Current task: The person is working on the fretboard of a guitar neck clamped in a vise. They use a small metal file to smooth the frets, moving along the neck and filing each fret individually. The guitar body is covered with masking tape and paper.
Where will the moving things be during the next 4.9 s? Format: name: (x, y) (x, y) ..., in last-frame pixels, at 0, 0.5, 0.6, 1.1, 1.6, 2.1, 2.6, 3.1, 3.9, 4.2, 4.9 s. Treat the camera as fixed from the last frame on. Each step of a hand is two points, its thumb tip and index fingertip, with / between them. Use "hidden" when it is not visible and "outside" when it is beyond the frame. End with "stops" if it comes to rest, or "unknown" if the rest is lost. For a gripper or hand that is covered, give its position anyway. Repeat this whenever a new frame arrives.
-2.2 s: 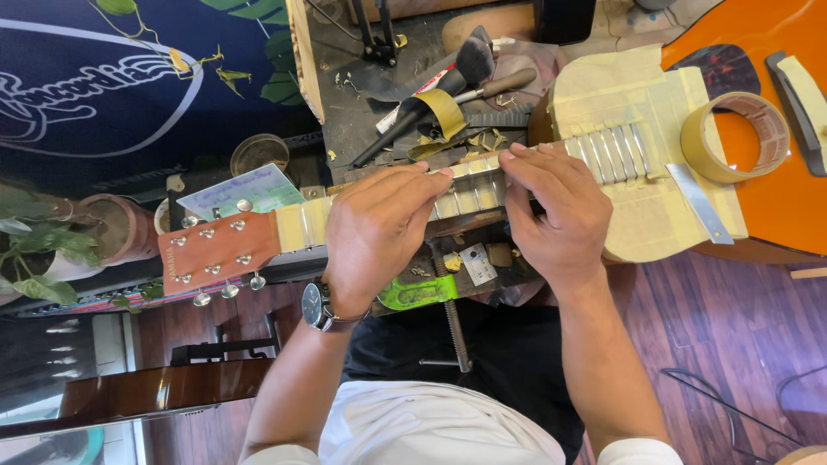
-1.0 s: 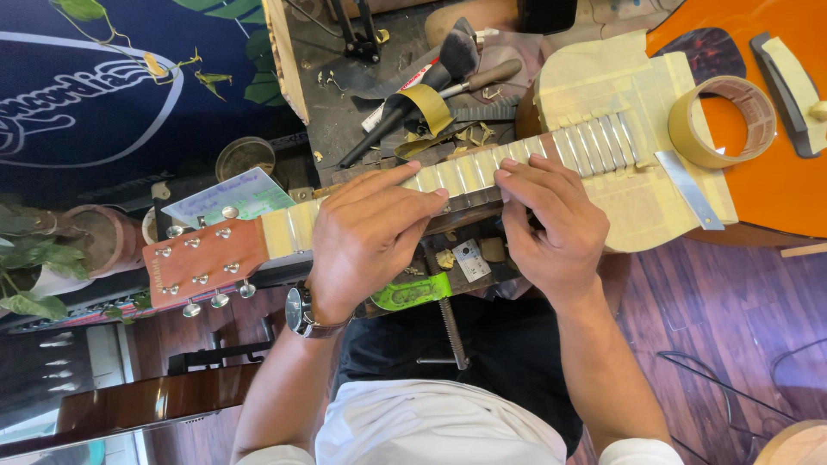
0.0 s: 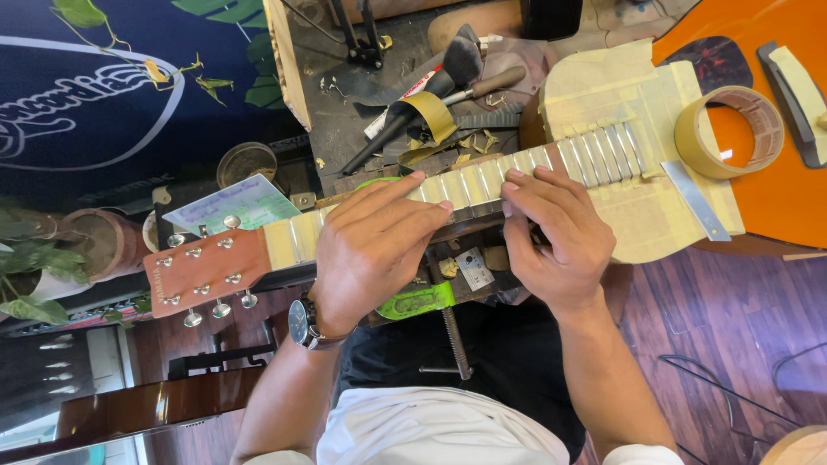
longer steel ruler piece: (477, 211) (479, 215) (479, 215) (478, 215) (475, 191) (478, 160) (522, 152) (756, 98) (657, 80) (650, 80) (650, 83)
left hand: (436, 215)/(446, 220) (436, 221)/(455, 222) (435, 222)/(454, 223) (435, 225)/(450, 225) (440, 192)/(447, 191) (445, 158)/(453, 161) (430, 155)/(458, 179) (416, 181)/(445, 213) (418, 178)/(446, 206) (420, 176)/(445, 204) (420, 163)/(448, 198)
right hand: (516, 194)/(503, 191) (516, 199)/(503, 200) (516, 200)/(502, 199) (519, 201)/(498, 199) (520, 183)/(508, 176) (518, 151)/(509, 133) (558, 162)/(566, 144) (798, 125)/(804, 105) (700, 75)/(687, 57) (698, 74)/(682, 55) (491, 303)/(473, 272)

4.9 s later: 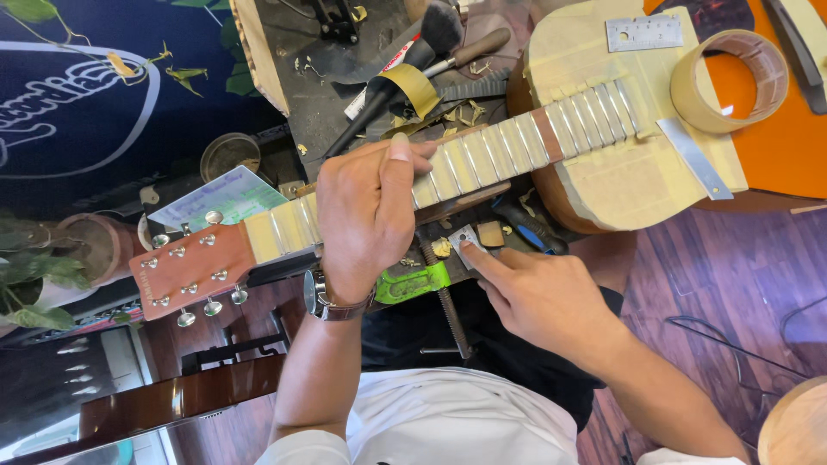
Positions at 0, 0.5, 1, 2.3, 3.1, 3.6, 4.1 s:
shorter steel ruler piece: (467, 245) (475, 253) (496, 149) (463, 133) (463, 130) (461, 130) (468, 143)
left hand: (396, 141)/(429, 176) (407, 135)/(426, 179) (446, 152)/(453, 122) (444, 138)/(438, 139) (440, 136)/(447, 133) (430, 142)/(441, 146) (443, 153)/(457, 154)
right hand: (485, 280)/(465, 250) (484, 271)/(472, 268) (525, 150)/(513, 133) (483, 128)/(474, 110) (486, 128)/(481, 107) (489, 129)/(477, 111) (495, 136)/(487, 124)

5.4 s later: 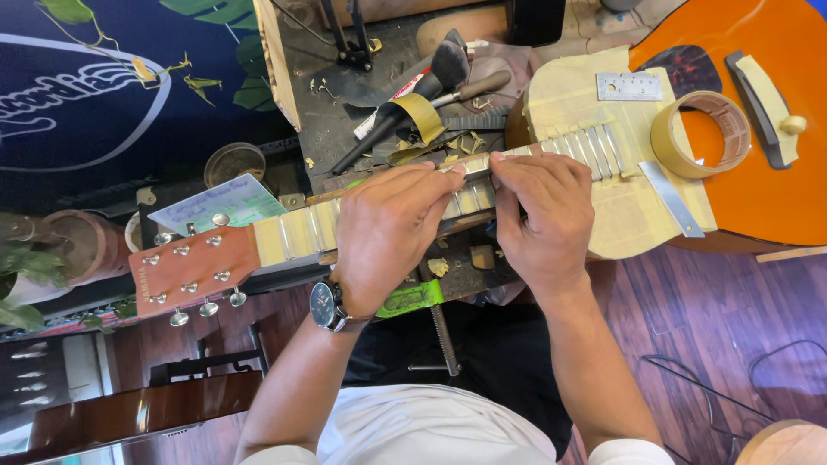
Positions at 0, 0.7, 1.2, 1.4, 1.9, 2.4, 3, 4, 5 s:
shorter steel ruler piece: (477, 174) (477, 172) (477, 174) (478, 173) (476, 174) (477, 178) (482, 186) (485, 199) (482, 187)
left hand: (448, 184)/(455, 191) (449, 182)/(459, 186) (447, 183)/(458, 189) (448, 182)/(460, 184) (449, 183)/(456, 188) (449, 187)/(459, 190) (454, 194)/(465, 196) (460, 203)/(466, 207) (458, 192)/(464, 193)
right hand: (501, 170)/(489, 163) (506, 169)/(494, 152) (504, 169)/(492, 157) (505, 169)/(493, 158) (505, 171)/(491, 157) (506, 173)/(492, 160) (510, 179)/(495, 172) (515, 187)/(498, 182) (514, 182)/(498, 170)

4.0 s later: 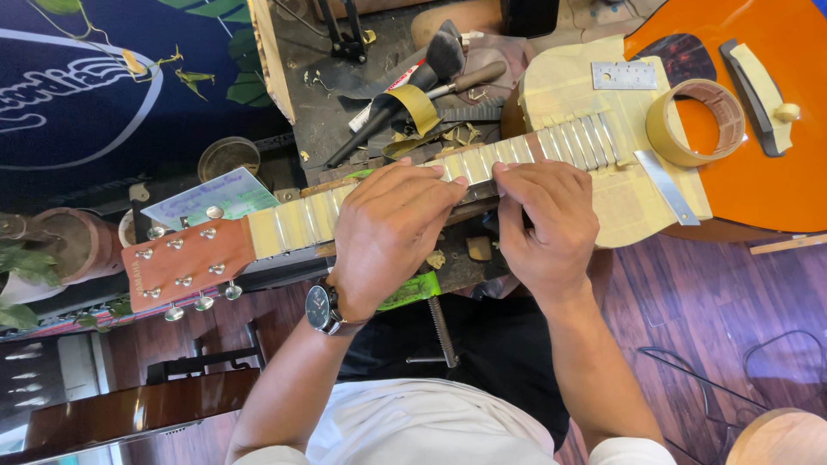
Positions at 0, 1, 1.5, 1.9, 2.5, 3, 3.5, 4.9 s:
shorter steel ruler piece: (481, 190) (478, 178) (485, 195) (485, 196) (483, 192) (484, 194) (482, 189) (476, 170)
left hand: (456, 194)/(461, 197) (454, 183)/(459, 184) (458, 201)/(466, 199) (460, 201)/(463, 204) (458, 199)/(465, 199) (458, 201)/(464, 200) (456, 196)/(467, 195) (457, 175)/(456, 177)
right hand: (511, 177)/(494, 172) (510, 173)/(494, 160) (516, 186)/(501, 178) (517, 186)/(500, 181) (514, 184)/(500, 177) (514, 183)/(499, 179) (513, 178)/(499, 174) (506, 166)/(495, 152)

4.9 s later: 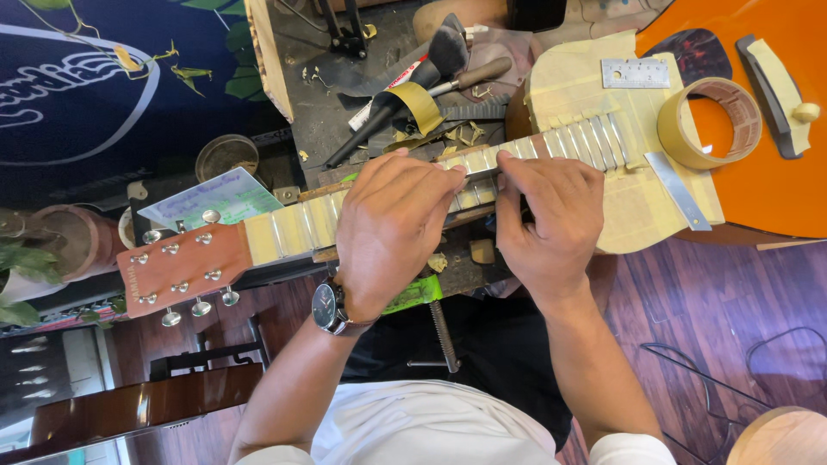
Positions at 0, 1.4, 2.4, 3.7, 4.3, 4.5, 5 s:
longer steel ruler piece: (636, 72) (638, 73) (641, 47) (477, 179) stops
shorter steel ruler piece: (481, 174) (478, 226) (330, 251) hidden hidden hidden hidden
left hand: (460, 180)/(460, 183) (465, 215)/(470, 198) (325, 200)/(318, 196) (441, 184)/(441, 187) (439, 184)/(443, 192) stops
right hand: (512, 170)/(500, 156) (661, 96)/(645, 50) (649, 58)/(639, 49) (511, 168)/(507, 162) (521, 161)/(509, 166) stops

